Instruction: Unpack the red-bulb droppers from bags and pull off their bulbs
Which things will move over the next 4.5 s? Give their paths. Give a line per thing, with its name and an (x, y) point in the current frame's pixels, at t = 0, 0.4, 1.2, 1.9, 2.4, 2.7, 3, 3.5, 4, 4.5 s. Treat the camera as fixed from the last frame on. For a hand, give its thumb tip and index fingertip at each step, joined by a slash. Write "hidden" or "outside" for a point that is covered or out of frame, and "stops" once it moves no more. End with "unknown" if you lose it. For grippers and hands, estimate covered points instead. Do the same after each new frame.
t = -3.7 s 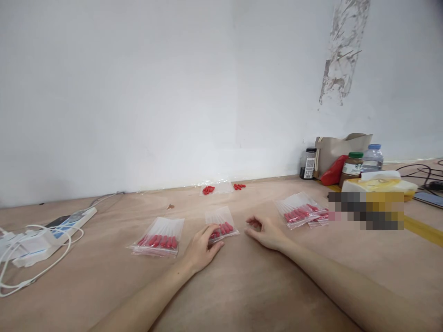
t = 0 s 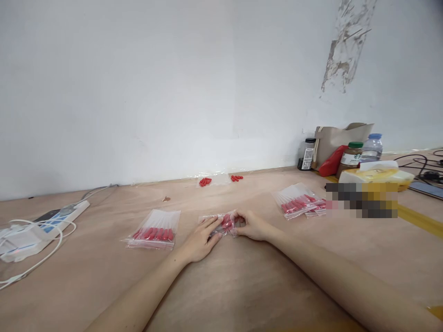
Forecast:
bunch of red-bulb droppers: hidden (235, 222) (255, 221) (263, 208) (263, 208) (261, 209) (261, 208) (264, 207) (262, 207) (264, 211)
right hand: (234, 233)/(232, 225) (237, 230)/(239, 221) (260, 229)/(254, 217) (264, 214)/(262, 209) (263, 217)/(261, 208) (272, 216)/(259, 210) (271, 216)/(259, 211) (276, 217)/(264, 214) (260, 216)/(252, 213) (256, 216)/(252, 213)

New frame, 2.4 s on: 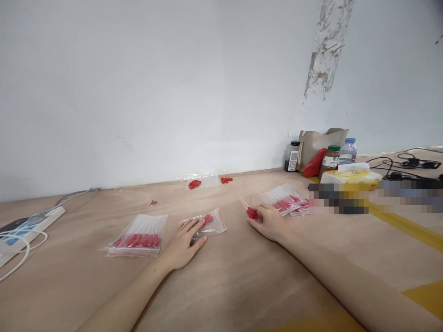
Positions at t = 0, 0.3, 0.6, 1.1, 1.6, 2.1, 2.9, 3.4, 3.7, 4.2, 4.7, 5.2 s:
clear zip bag: (204, 224) (204, 224) (205, 223) (205, 223) (206, 224) (206, 225) (207, 230) (206, 227) (206, 228) (200, 227) (196, 237) (150, 221)
bunch of red-bulb droppers: (205, 220) (205, 220) (205, 220) (205, 220) (205, 220) (205, 220) (214, 231) (240, 205) (244, 206) (237, 211) (231, 212) (231, 212)
right hand: (251, 219)/(249, 210) (259, 218)/(247, 212) (259, 218)/(248, 213) (263, 218)/(252, 216) (248, 218)/(241, 216) (244, 219)/(240, 215) (220, 234)/(221, 228) (248, 201)/(252, 198) (247, 208)/(242, 206) (238, 220)/(237, 220) (244, 214)/(241, 214) (225, 226)/(222, 225)

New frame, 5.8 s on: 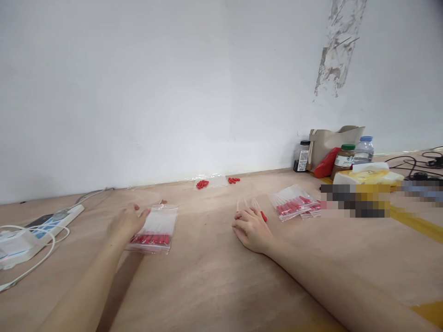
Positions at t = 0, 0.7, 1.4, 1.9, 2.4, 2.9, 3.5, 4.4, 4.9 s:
clear zip bag: (154, 234) (187, 233) (215, 233) (213, 226) (214, 225) (215, 224) (213, 223) (222, 252) (219, 250)
clear zip bag: hidden hidden (164, 250) (147, 254) stops
right hand: (236, 227)/(234, 229) (236, 229)/(233, 231) (230, 237)/(227, 241) (228, 232)/(227, 234) (231, 233)/(231, 232) (229, 233)/(228, 237) (225, 234)/(225, 238) (239, 237)/(236, 241) (232, 250)/(229, 248)

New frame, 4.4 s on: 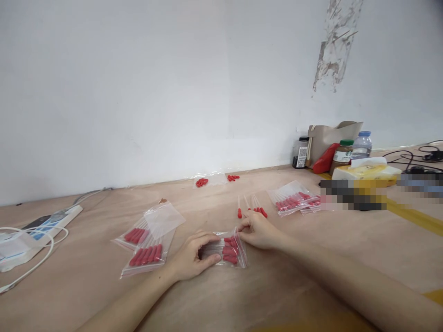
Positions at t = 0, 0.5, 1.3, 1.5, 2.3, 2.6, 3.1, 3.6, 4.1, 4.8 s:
bunch of red-bulb droppers: (228, 242) (226, 242) (243, 228) (252, 222) (246, 204) (244, 208) stops
left hand: (220, 257)/(224, 241) (217, 246)/(220, 240) (216, 248)/(219, 240) (216, 248)/(220, 240) (240, 201)/(240, 206) (241, 205)/(243, 206) (250, 214)/(239, 201) (240, 210)/(236, 202) (230, 215)/(232, 212) (217, 264)/(223, 238)
right hand: (239, 234)/(236, 238) (232, 247)/(229, 245) (247, 233)/(247, 225) (255, 218)/(255, 215) (244, 205)/(242, 204) (239, 213)/(242, 208) (260, 205)/(260, 207) (260, 211)/(259, 214) (250, 234)/(246, 233) (232, 261)/(229, 253)

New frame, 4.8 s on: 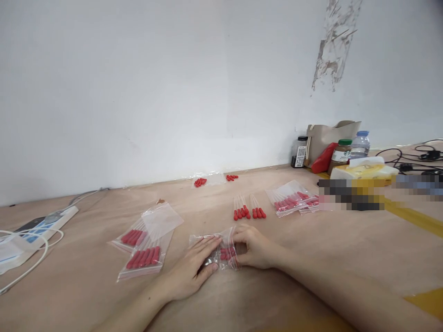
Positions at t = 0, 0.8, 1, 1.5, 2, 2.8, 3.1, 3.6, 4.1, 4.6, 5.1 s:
clear zip bag: (215, 251) (215, 254) (215, 255) (214, 260) (209, 264) (170, 227) (160, 216) stops
clear zip bag: (145, 255) (145, 255) (145, 255) (145, 255) (145, 255) (145, 255) (145, 255) (145, 253) (200, 244) stops
bunch of red-bulb droppers: (224, 254) (239, 241) (257, 222) (261, 202) (256, 207) (260, 211) stops
right hand: (231, 263)/(228, 255) (245, 247)/(240, 238) (263, 215)/(257, 212) (261, 202)/(252, 196) (254, 214)/(244, 211) (255, 216)/(251, 201) (256, 215)/(252, 201) (257, 215)/(252, 203) (251, 223)/(247, 223) (238, 234)/(230, 238) (227, 236)/(227, 239)

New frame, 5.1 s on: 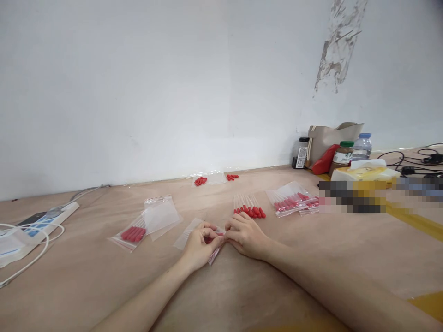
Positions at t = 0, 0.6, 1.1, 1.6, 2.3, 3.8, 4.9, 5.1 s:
clear zip bag: (200, 240) (200, 240) (202, 240) (209, 243) (209, 244) (212, 243) stops
bunch of red-bulb droppers: hidden hidden hidden (214, 246) (216, 245) (232, 235) (228, 204) (228, 208)
left hand: (223, 237)/(220, 245) (220, 241)/(221, 246) (211, 232)/(211, 238) (204, 256)/(209, 234) (207, 252)/(208, 240) (206, 249)/(205, 245) stops
right hand: (226, 234)/(227, 238) (227, 238)/(227, 243) (230, 245)/(229, 253) (230, 238)/(223, 240) (226, 252)/(223, 246) (238, 241)/(230, 230) (228, 213)/(226, 214) (229, 216)/(228, 217)

